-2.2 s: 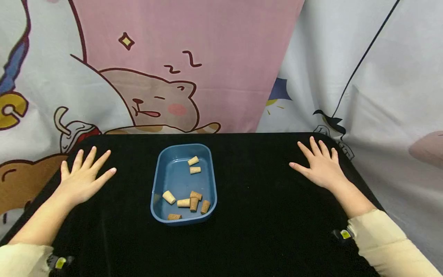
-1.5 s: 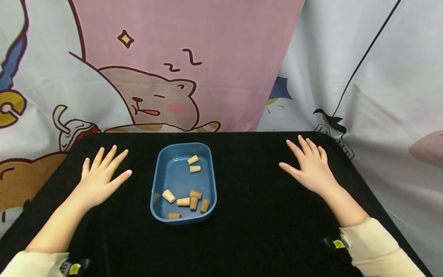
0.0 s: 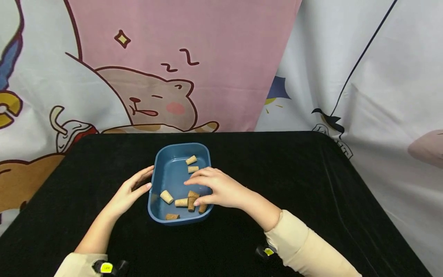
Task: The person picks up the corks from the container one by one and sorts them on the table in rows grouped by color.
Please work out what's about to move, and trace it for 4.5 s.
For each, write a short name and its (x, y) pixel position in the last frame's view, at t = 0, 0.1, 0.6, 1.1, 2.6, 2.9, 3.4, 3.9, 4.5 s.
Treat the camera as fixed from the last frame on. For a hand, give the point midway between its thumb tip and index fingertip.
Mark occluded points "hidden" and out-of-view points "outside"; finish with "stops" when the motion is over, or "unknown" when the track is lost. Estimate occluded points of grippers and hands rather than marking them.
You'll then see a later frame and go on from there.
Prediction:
brown cork: (172, 216) (172, 216) (172, 216) (172, 216) (172, 205) (174, 198) (189, 185) (209, 170) (223, 163)
right hand: (194, 195) (190, 199) (179, 210) (178, 217) (177, 206) (178, 199) (195, 188) (214, 172) (225, 163)

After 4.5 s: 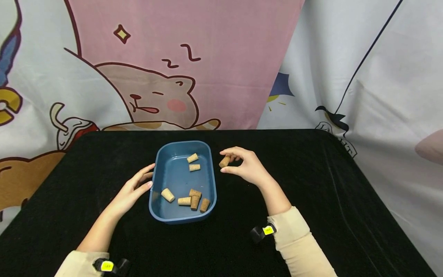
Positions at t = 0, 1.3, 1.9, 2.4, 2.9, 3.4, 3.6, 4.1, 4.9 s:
brown cork: (225, 162) (232, 155) (229, 160) stops
right hand: (226, 162) (238, 158) (235, 166) (234, 168) (234, 166) (221, 164) (213, 169) (194, 186) (198, 194)

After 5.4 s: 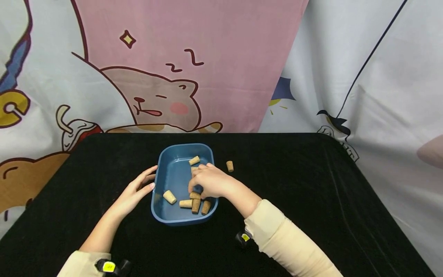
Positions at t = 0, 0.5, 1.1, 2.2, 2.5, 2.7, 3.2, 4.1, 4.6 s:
brown cork: (195, 195) (192, 189) (206, 172) (241, 163) stops
right hand: (199, 197) (197, 189) (212, 172) (248, 163) (248, 165) (247, 165) (248, 162) (227, 162) (211, 175)

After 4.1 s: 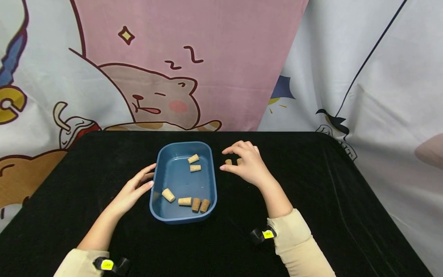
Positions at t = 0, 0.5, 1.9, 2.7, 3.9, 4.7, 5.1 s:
brown cork: (196, 205) (196, 205) (196, 203) (195, 201) (203, 174) (229, 153) (239, 151)
right hand: (226, 161) (210, 174) (197, 204) (199, 206) (208, 175) (236, 154) (247, 151)

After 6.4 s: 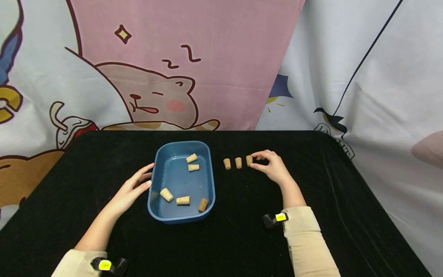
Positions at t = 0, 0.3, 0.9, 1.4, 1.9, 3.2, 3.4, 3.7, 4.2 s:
right hand: (256, 160) (256, 162) (256, 155) (240, 155) (218, 171) (204, 200) (205, 203) (208, 206) (204, 203)

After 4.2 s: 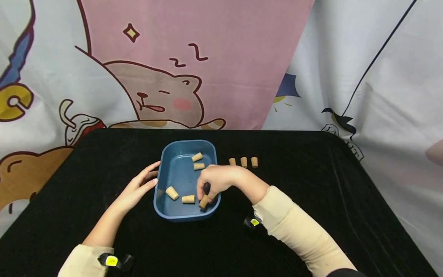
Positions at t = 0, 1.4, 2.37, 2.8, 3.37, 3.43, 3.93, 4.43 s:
brown cork: (204, 202) (216, 174) (259, 147) (267, 148) (270, 154) (270, 154) (268, 160) (265, 162)
right hand: (209, 202) (222, 173) (267, 144) (273, 143) (277, 150) (276, 151) (272, 157) (270, 159)

